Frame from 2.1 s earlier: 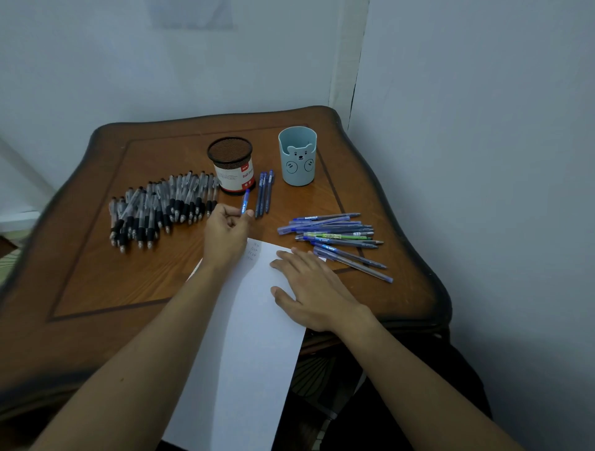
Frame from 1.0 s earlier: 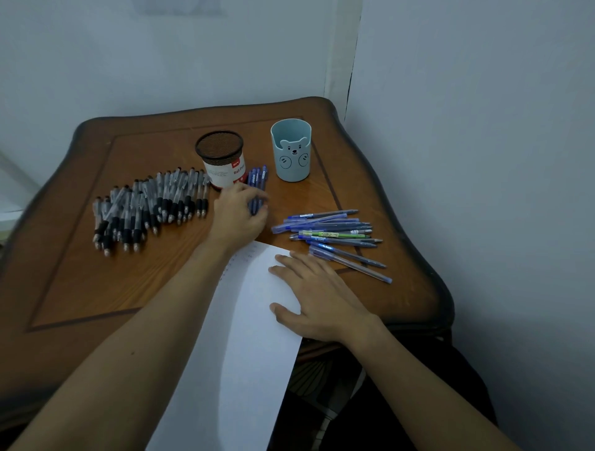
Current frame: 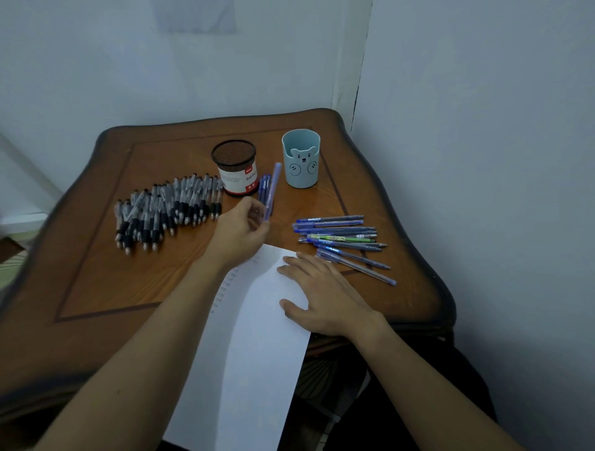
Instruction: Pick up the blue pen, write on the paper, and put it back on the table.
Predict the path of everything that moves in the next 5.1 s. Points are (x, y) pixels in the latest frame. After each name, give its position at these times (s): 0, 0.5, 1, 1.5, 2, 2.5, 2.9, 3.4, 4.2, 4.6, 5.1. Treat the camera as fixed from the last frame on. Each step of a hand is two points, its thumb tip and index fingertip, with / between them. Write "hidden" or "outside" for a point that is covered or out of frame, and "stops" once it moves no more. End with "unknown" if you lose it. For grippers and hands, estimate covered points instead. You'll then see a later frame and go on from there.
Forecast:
light blue capped pen: (271, 192) (238, 232) (243, 244) (234, 240) (201, 238) (226, 232) (222, 233) (226, 233) (228, 236) (231, 236) (219, 229)
translucent blue pen cap: (267, 214) (269, 253) (267, 264) (277, 277) (301, 267) (296, 257) (292, 254) (300, 248) stops
left hand: (267, 219)/(265, 213) (249, 223)/(262, 239) (260, 232)/(263, 255) (245, 228)/(253, 245) (225, 232)/(213, 238) (252, 226)/(249, 230) (240, 244)/(231, 246) (237, 245)/(231, 247) (240, 247)/(235, 249) (243, 246)/(235, 251) (238, 235)/(233, 239)
right hand: (280, 297)/(278, 261) (274, 259)/(280, 238) (273, 262)/(276, 277) (283, 271)/(284, 295) (302, 261)/(304, 270) (290, 253)/(298, 247) (283, 261)/(289, 246) (267, 298)/(264, 269) stops

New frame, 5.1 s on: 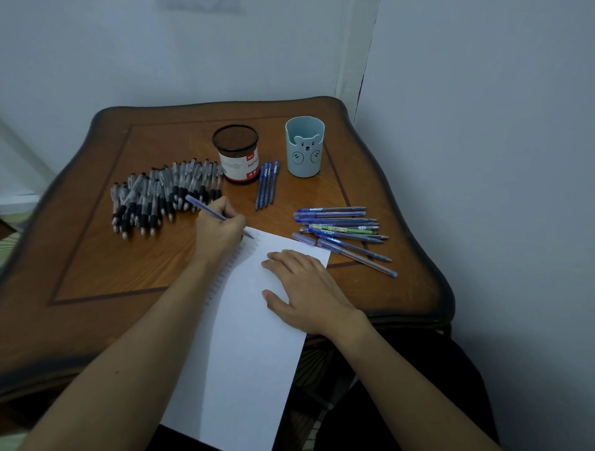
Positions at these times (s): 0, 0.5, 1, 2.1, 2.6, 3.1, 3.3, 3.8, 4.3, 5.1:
light blue capped pen: (219, 216) (249, 222) (224, 210) (243, 212) (240, 188) (266, 180) stops
translucent blue pen cap: (303, 239) (303, 239) (296, 243) (274, 228) (259, 188) (267, 168) stops
dark blue ballpoint pen: (332, 208) (332, 208) (332, 208) (332, 208) (332, 208) (332, 208) (332, 208) (332, 208) (309, 210) (218, 221)
left hand: (238, 223)/(233, 226) (260, 219)/(262, 209) (233, 213)/(243, 214) (260, 212)/(264, 214) (232, 182)/(240, 184) (259, 190)/(263, 181) (267, 193)/(275, 183) (281, 209)/(299, 199) (282, 211)/(281, 205) (195, 185)/(215, 187)
right hand: (266, 287)/(263, 257) (262, 275)/(261, 250) (299, 251)/(297, 237) (279, 232)/(278, 224) (280, 277)/(280, 245) (283, 279)/(282, 249) (283, 279)/(284, 250) (284, 279)/(285, 249) (282, 279)/(282, 249) (279, 286)/(277, 251)

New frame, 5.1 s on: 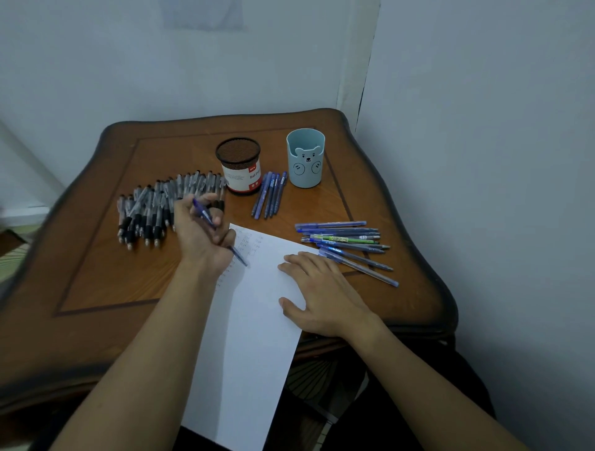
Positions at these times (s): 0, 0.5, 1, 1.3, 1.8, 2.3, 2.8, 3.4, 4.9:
dark blue ballpoint pen: (219, 232) (223, 221) (226, 224) (216, 226) (222, 228) (224, 229) (226, 230) (218, 225) (268, 185)
left hand: (198, 197)/(217, 199) (217, 204)/(237, 189) (262, 223)/(248, 225) (236, 238)/(227, 241) (235, 242)/(226, 241) (236, 242)/(227, 241) (239, 242)/(230, 243) (238, 236)/(238, 235) (273, 197)/(271, 183)

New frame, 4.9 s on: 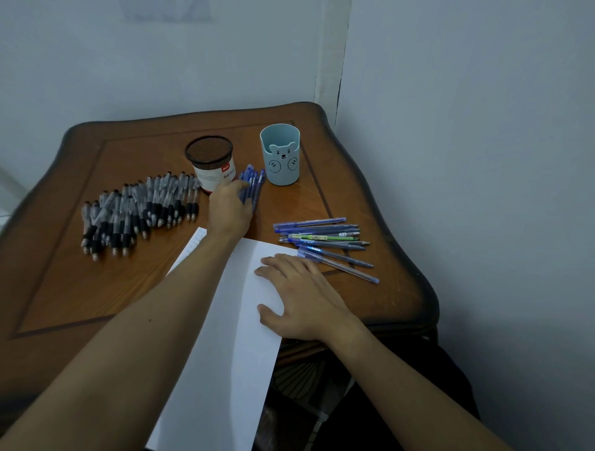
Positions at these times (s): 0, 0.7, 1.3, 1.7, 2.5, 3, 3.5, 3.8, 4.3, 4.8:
light blue capped pen: (310, 222) (279, 222) (227, 211) (227, 234) (194, 232) (181, 235) (186, 242) (183, 240) (187, 241) (190, 243)
translucent blue pen cap: (284, 226) (264, 231) (245, 236) (257, 253) (251, 275) (271, 269) (267, 260) (265, 250) (270, 252) (270, 252)
left hand: (249, 197)/(246, 182) (271, 228)/(275, 216) (234, 221)/(232, 216) (236, 224)/(243, 237) (195, 214)/(207, 231) (201, 228)/(208, 229) (211, 243)/(205, 250) (204, 252)/(193, 252) stops
right hand: (257, 303)/(256, 266) (259, 305)/(257, 268) (262, 292)/(260, 259) (249, 251)/(251, 248) (253, 271)/(260, 277) (273, 272)/(272, 256) (269, 257)/(275, 246) (259, 260)/(264, 238) (247, 298)/(242, 273) (246, 297)/(242, 272)

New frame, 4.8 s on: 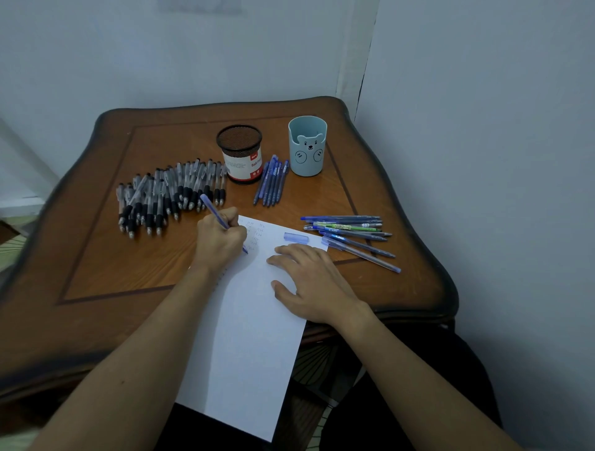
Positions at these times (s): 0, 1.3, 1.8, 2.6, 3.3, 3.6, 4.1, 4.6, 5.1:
light blue capped pen: (224, 224) (217, 219) (218, 206) (250, 224) (247, 220) (237, 194) (258, 179) (266, 177) (264, 182)
translucent blue pen cap: (297, 238) (294, 237) (290, 242) (290, 242) (278, 230) (260, 195) (265, 168) (270, 164) (269, 165)
left hand: (236, 234)/(228, 236) (247, 210)/(237, 221) (242, 203)/(241, 203) (272, 218)/(263, 226) (261, 214)/(261, 223) (236, 189)/(245, 192) (256, 181)/(255, 168) (270, 194)/(272, 183) (307, 215)/(311, 209)
right hand: (274, 279)/(269, 256) (297, 249)/(296, 223) (292, 243)/(287, 235) (285, 243)/(281, 231) (289, 251)/(290, 228) (289, 275)/(287, 246) (289, 272)/(287, 244) (292, 274)/(290, 247) (293, 274)/(290, 248)

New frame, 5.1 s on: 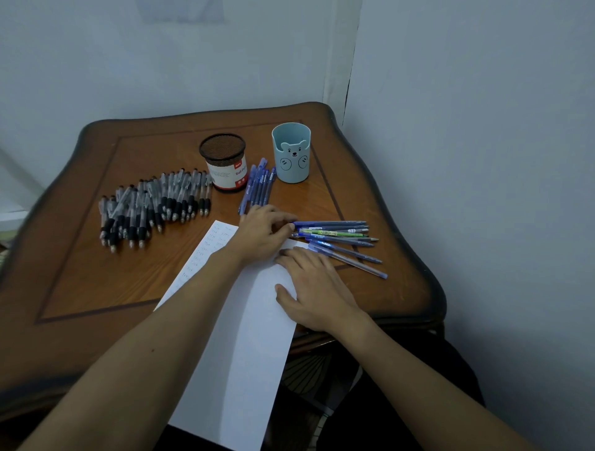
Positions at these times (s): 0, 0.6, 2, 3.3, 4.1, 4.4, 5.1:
blue ballpoint pen: (327, 223) (247, 205) (206, 226) (199, 238) (204, 241) (206, 241) (209, 229)
left hand: (292, 222)/(297, 217) (213, 189)/(221, 189) (234, 220)/(226, 228) (215, 252)/(205, 252) (218, 254)/(206, 252) (219, 253)/(210, 254) (220, 215)/(223, 220)
right hand: (278, 284)/(276, 257) (276, 281)/(271, 252) (267, 281)/(265, 251) stops

